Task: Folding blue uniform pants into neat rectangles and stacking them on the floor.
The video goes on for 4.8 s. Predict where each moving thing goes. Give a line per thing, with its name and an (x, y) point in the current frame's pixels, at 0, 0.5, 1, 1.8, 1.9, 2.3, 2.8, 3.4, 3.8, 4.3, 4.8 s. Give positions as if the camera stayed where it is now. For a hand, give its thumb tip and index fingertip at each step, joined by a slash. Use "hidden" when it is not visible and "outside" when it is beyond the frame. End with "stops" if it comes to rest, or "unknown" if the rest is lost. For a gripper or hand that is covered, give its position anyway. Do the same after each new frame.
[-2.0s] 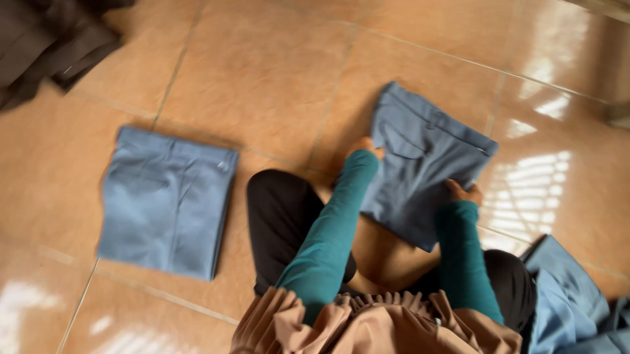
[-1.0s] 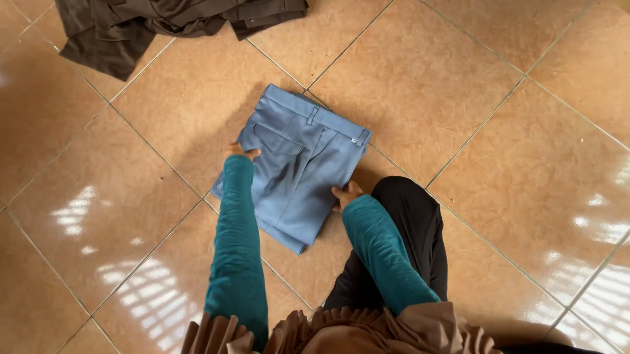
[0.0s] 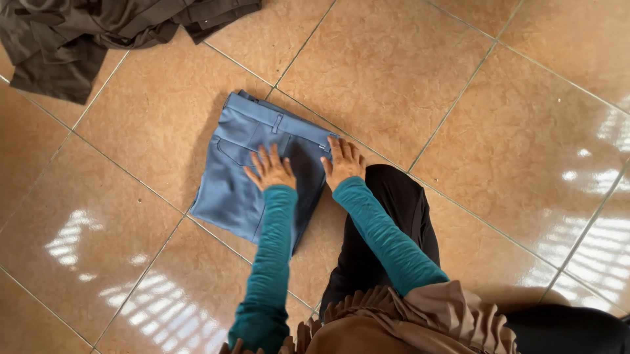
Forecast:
left hand: (285, 162)/(272, 147) (322, 159)/(309, 142) (432, 155)/(425, 136) outside outside outside outside outside outside outside outside
right hand: (323, 158)/(330, 138) (334, 159)/(342, 139) (437, 161)/(453, 148) outside outside outside outside outside outside outside outside

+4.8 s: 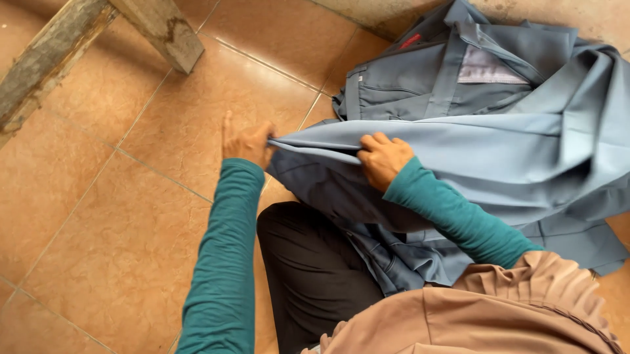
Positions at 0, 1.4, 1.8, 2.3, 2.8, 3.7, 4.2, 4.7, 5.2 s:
blue uniform pants: (453, 162) (127, 313) (132, 312) outside outside outside (85, 349) (123, 334) (117, 335)
left hand: (277, 147)/(267, 138) (128, 351)/outside outside/(136, 353) outside outside outside outside (142, 339)/(131, 338) (171, 307)/(144, 305)
right hand: (361, 164)/(366, 164) (157, 334)/(162, 333) (191, 281)/(196, 278) (218, 249)/(214, 252) (223, 238)/(219, 232) (200, 231)/(198, 221) (215, 221)/(217, 224) (238, 205)/(243, 185) (227, 203)/(232, 192)

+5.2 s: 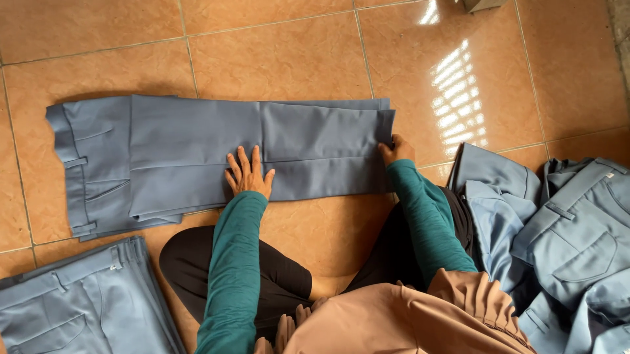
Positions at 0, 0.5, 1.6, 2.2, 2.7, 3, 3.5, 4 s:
blue uniform pants: (231, 152) (229, 151) (294, 157) (286, 155) (283, 160) (274, 162) (282, 148) (300, 152)
left hand: (272, 171)/(255, 148) (271, 167)/(254, 146) (343, 178)/(336, 155) (302, 147)/(298, 143) (300, 163)/(292, 140) (320, 169)/(308, 149) (327, 198)/(299, 172) (338, 213)/(317, 176)
right hand: (379, 140)/(388, 135) (389, 137)/(400, 116) (457, 133)/(452, 115) (328, 152)/(336, 119) (331, 142)/(335, 123) (363, 145)/(370, 127) (408, 135)/(419, 126) (426, 146)/(440, 133)

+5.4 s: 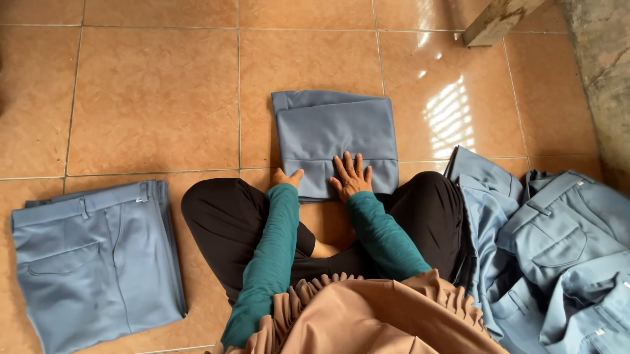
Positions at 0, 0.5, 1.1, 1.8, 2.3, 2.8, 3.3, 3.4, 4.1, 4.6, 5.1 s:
blue uniform pants: (337, 145) (310, 147) (298, 108) (317, 126) (301, 148) (50, 237) (107, 264) (107, 265) (72, 275) (90, 272) (90, 272)
left hand: (304, 172)/(282, 170) (284, 160)/(275, 167) (324, 87)/(304, 79) (318, 163)/(299, 172) (279, 173)/(269, 162) (99, 301)/(66, 301) (152, 310)/(130, 323) (156, 310)/(132, 324) (134, 260)/(95, 264) (153, 260)/(116, 250) (182, 188)/(148, 175)
right hand: (329, 179)/(335, 158) (324, 206)/(322, 168) (319, 187)/(318, 174) (335, 169)/(335, 167) (361, 116)/(361, 120) (101, 132)/(114, 107) (154, 204)/(164, 183) (153, 202)/(165, 183) (130, 220)/(112, 201) (150, 248)/(130, 234) (189, 172)/(182, 150)

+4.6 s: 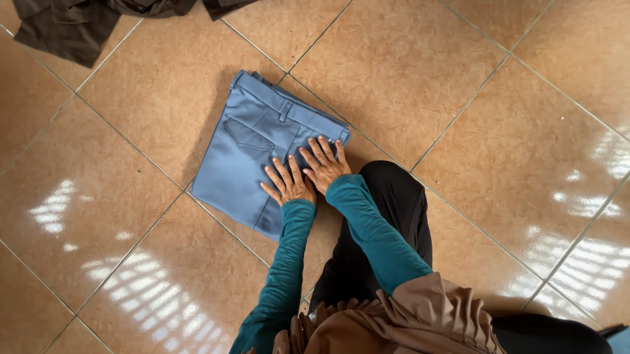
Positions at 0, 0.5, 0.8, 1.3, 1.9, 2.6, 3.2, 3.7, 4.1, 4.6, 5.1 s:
left hand: (303, 181)/(291, 155) (371, 150)/(362, 122) (395, 153)/(388, 125) (481, 188)/(482, 161) (576, 288)/(593, 266) outside (570, 285)/(603, 270) (593, 300)/(577, 280) (595, 291)/(623, 287) outside outside
right hand: (305, 170)/(301, 148) (381, 141)/(391, 119) (406, 148)/(418, 130) (488, 190)/(509, 178) (579, 289)/(603, 292) outside outside (621, 308)/outside outside outside outside

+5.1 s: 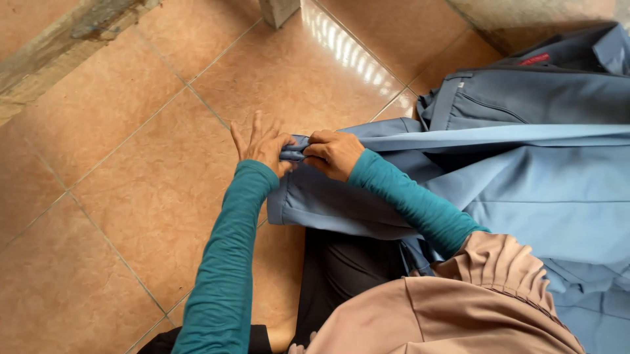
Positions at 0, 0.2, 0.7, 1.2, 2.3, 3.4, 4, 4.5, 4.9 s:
blue uniform pants: (468, 182) (463, 181) (449, 179) (432, 164) (225, 208) (112, 292) (73, 300) (133, 277) (143, 265)
left hand: (295, 167)/(293, 141) (283, 150)/(284, 136) (274, 138)/(276, 125) (253, 126)/(252, 121) (98, 324)/(98, 323) (111, 319)/(115, 309) (42, 353)/(34, 326) outside/(141, 333) (194, 277)/(194, 270)
right hand: (305, 160)/(310, 157) (348, 146)/(341, 149) (430, 171)/(434, 164) (474, 121)/(487, 115) (250, 231)/(249, 228) (259, 184)/(246, 180) (279, 122)/(264, 127) (315, 168)/(302, 172) (303, 158)/(307, 145)

